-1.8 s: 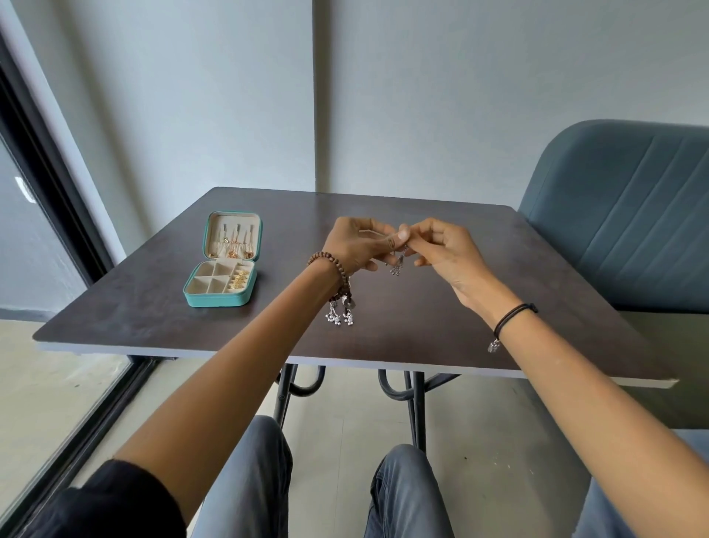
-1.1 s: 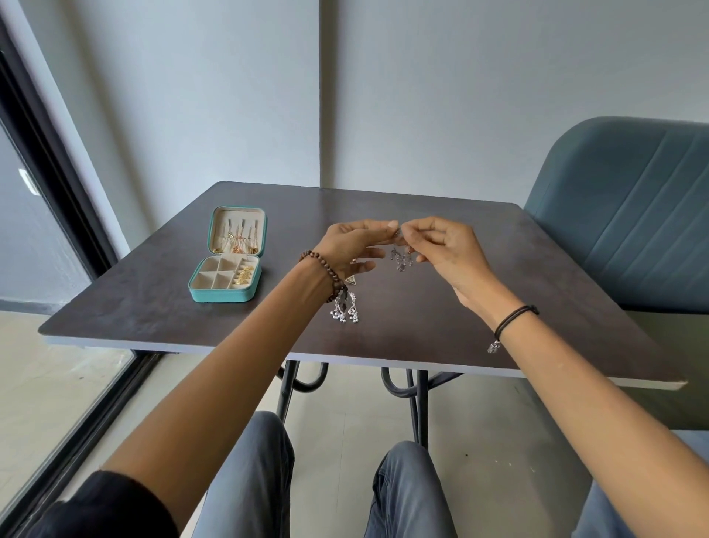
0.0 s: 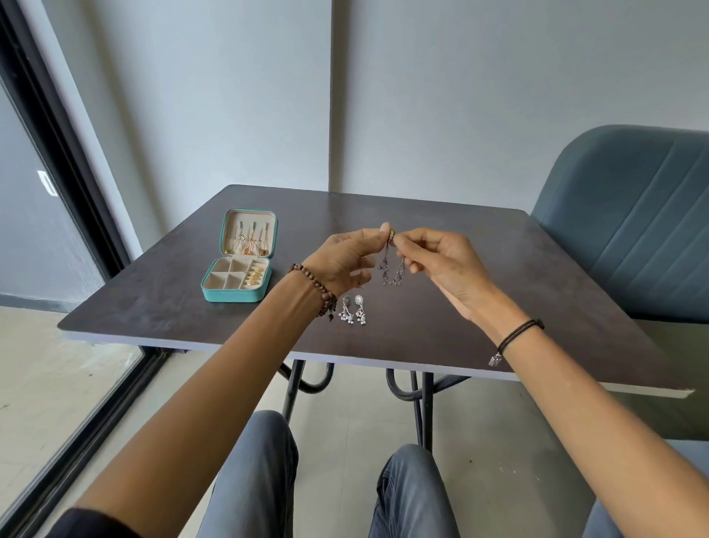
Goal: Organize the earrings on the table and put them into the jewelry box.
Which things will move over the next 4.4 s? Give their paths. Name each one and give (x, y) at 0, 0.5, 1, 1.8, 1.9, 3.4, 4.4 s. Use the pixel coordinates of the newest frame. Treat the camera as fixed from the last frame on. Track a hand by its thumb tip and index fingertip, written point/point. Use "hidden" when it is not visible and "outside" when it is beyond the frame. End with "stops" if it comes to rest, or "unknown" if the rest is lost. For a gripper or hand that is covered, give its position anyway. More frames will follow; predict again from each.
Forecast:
thin silver dangle earring: (385, 262) (370, 275) (323, 265) (218, 250) (216, 252) (215, 262) hidden
thin silver dangle earring: (399, 267) (401, 271) (360, 261) (231, 252) (221, 249) (217, 261) hidden
left hand: (394, 231)/(391, 240) (387, 243)/(379, 246) (336, 230)/(335, 231) (226, 226)/(225, 224) (218, 228)/(217, 225) (212, 250)/(211, 249) (215, 253)/(213, 254)
right hand: (398, 242)/(392, 246) (395, 237)/(396, 246) (362, 229)/(358, 230) (233, 225)/(233, 225) (226, 227)/(226, 225) (219, 239)/(220, 245) (222, 251)/(218, 254)

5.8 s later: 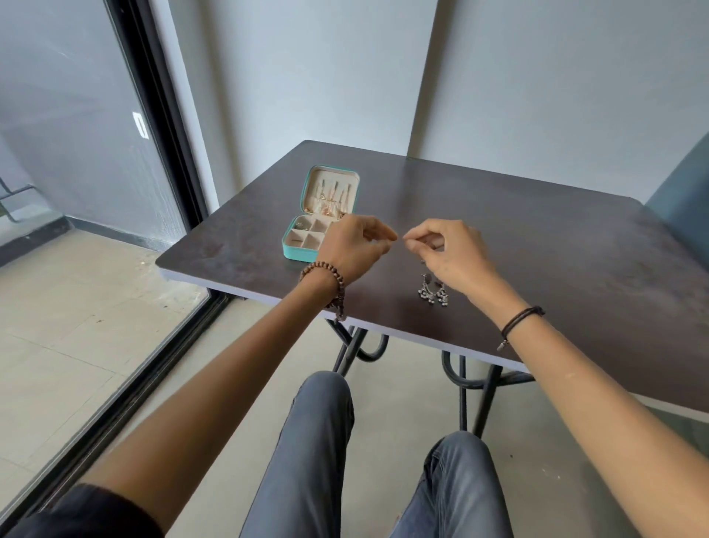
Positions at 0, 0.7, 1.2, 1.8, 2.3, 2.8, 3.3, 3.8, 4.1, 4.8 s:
silver beaded chandelier earring: (425, 289) (425, 289) (429, 293) (392, 231) (340, 202) (315, 219) (313, 225) (317, 226) stops
silver beaded chandelier earring: (441, 293) (441, 293) (445, 294) (410, 239) (345, 203) (319, 218) (318, 223) (321, 226) stops
left hand: (387, 242)/(395, 239) (439, 282)/(433, 277) (439, 271)/(434, 267) (403, 216)/(399, 212) (341, 189)/(340, 181) (317, 200)/(315, 191) (314, 210)/(313, 209) (315, 222)/(316, 216) (311, 216)/(311, 210) (392, 237)/(394, 231)
right hand: (410, 243)/(405, 241) (440, 279)/(439, 273) (441, 272)/(441, 265) (416, 218)/(413, 215) (347, 186)/(348, 185) (323, 196)/(323, 194) (322, 209)/(321, 207) (325, 220)/(322, 214) (326, 219)/(328, 213) (411, 243)/(409, 241)

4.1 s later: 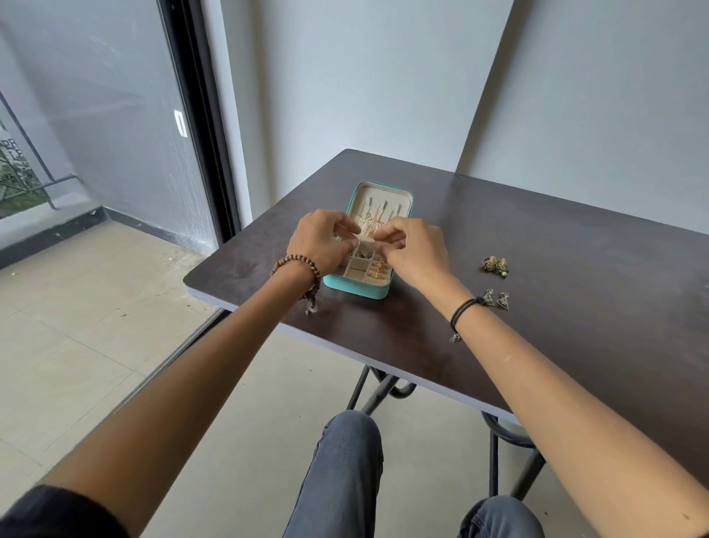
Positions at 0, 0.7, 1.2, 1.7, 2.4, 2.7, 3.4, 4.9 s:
small silver earring: (489, 297) (489, 297) (489, 297) (496, 303) (504, 300) (506, 302) (432, 270) (344, 264)
small silver earring: (503, 301) (503, 301) (503, 301) (504, 300) (534, 299) (515, 302) (456, 278) (351, 264)
left hand: (357, 240)/(357, 232) (453, 275)/(456, 267) (485, 282)/(481, 279) (505, 292)/(499, 291) (516, 293)/(515, 290) (510, 305)/(511, 292) (433, 264)/(434, 256) (345, 262)/(342, 256)
right hand: (373, 244)/(376, 236) (475, 283)/(473, 280) (531, 303)/(531, 300) (507, 289)/(508, 291) (541, 288)/(541, 287) (523, 297)/(522, 288) (465, 274)/(464, 263) (351, 262)/(354, 254)

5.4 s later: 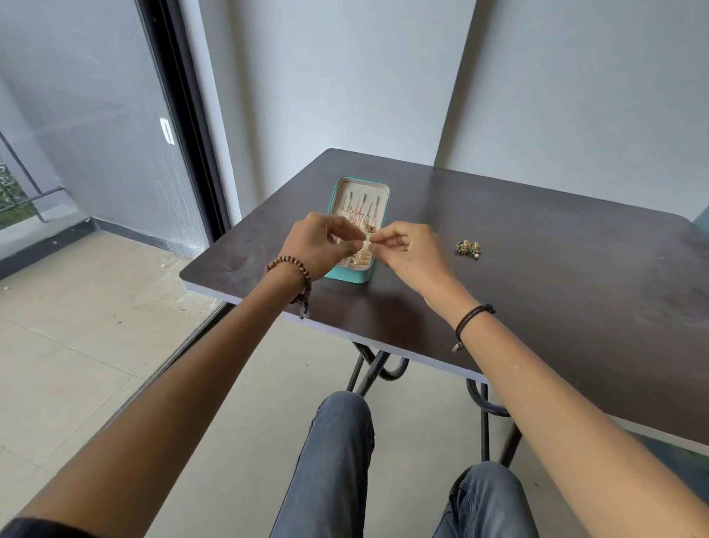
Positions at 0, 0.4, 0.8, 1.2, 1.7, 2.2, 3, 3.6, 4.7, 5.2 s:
gold jhumka earring: (463, 247) (463, 247) (463, 247) (463, 247) (471, 253) (464, 258) (348, 236) (327, 242) hidden (472, 301)
gold jhumka earring: (474, 250) (474, 250) (474, 250) (479, 253) (478, 254) (475, 256) (367, 242) (338, 255) hidden (478, 303)
left hand: (359, 244)/(362, 238) (436, 243)/(440, 239) (447, 240)/(455, 241) (476, 240)/(467, 241) (473, 243)/(473, 244) (471, 251)/(466, 247) (348, 230)/(346, 224) (328, 238)/(325, 231) (349, 251)/(344, 248) (336, 236)/(325, 228)
right hand: (370, 247)/(371, 242) (452, 246)/(454, 244) (492, 248)/(500, 246) (482, 241)/(483, 240) (479, 244)/(478, 242) (475, 247)/(478, 239) (371, 241)/(372, 232) (341, 256)/(341, 247) (361, 245)/(361, 234) (370, 247)/(372, 234)

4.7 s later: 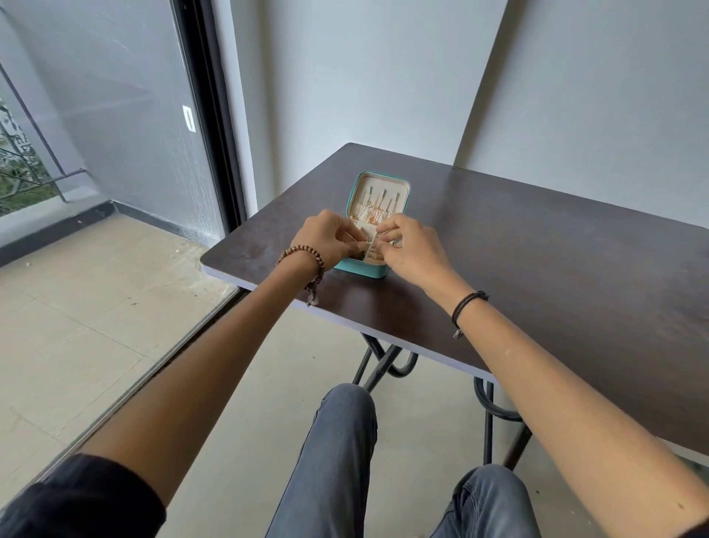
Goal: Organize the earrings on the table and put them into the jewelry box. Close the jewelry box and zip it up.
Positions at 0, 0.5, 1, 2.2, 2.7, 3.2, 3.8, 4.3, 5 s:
teal jewelry box: (367, 244) (367, 244) (365, 244) (492, 288) (495, 288) (497, 292) (499, 295) (502, 296) (496, 299)
left hand: (366, 245)/(362, 242) (354, 229)/(344, 221) (369, 263)/(352, 237) (489, 323)/(471, 260) (489, 317)/(458, 244) (477, 320)/(453, 247) (483, 323)/(461, 251) (488, 323)/(460, 239) (486, 324)/(448, 231)
right hand: (379, 240)/(380, 229) (388, 242)/(391, 230) (385, 245)/(393, 234) (521, 289)/(525, 277) (566, 206)/(544, 241) (556, 272)/(550, 262) (539, 298)/(536, 297) (484, 251)/(499, 258) (472, 257)/(475, 246)

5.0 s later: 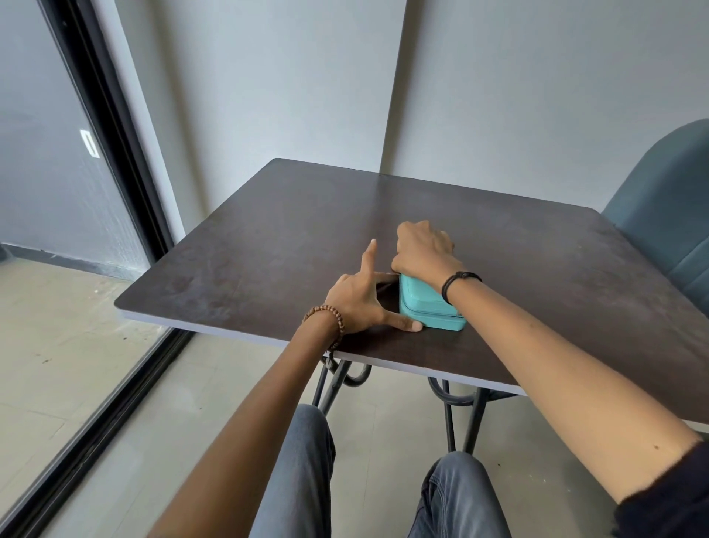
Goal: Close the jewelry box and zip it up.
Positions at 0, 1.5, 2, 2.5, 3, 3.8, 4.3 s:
teal jewelry box: (429, 297) (440, 290) stops
left hand: (421, 324)/(376, 239) (414, 325)/(360, 237) (393, 308)/(398, 270) (413, 322)/(415, 260) (424, 325)/(419, 260) (434, 315)/(419, 269) (432, 314)/(418, 270)
right hand: (402, 261)/(402, 250) (388, 273)/(380, 259) (406, 327)/(390, 308) (414, 334)/(408, 344) (455, 329)/(460, 327) (479, 330)/(500, 325) (482, 295)/(507, 292)

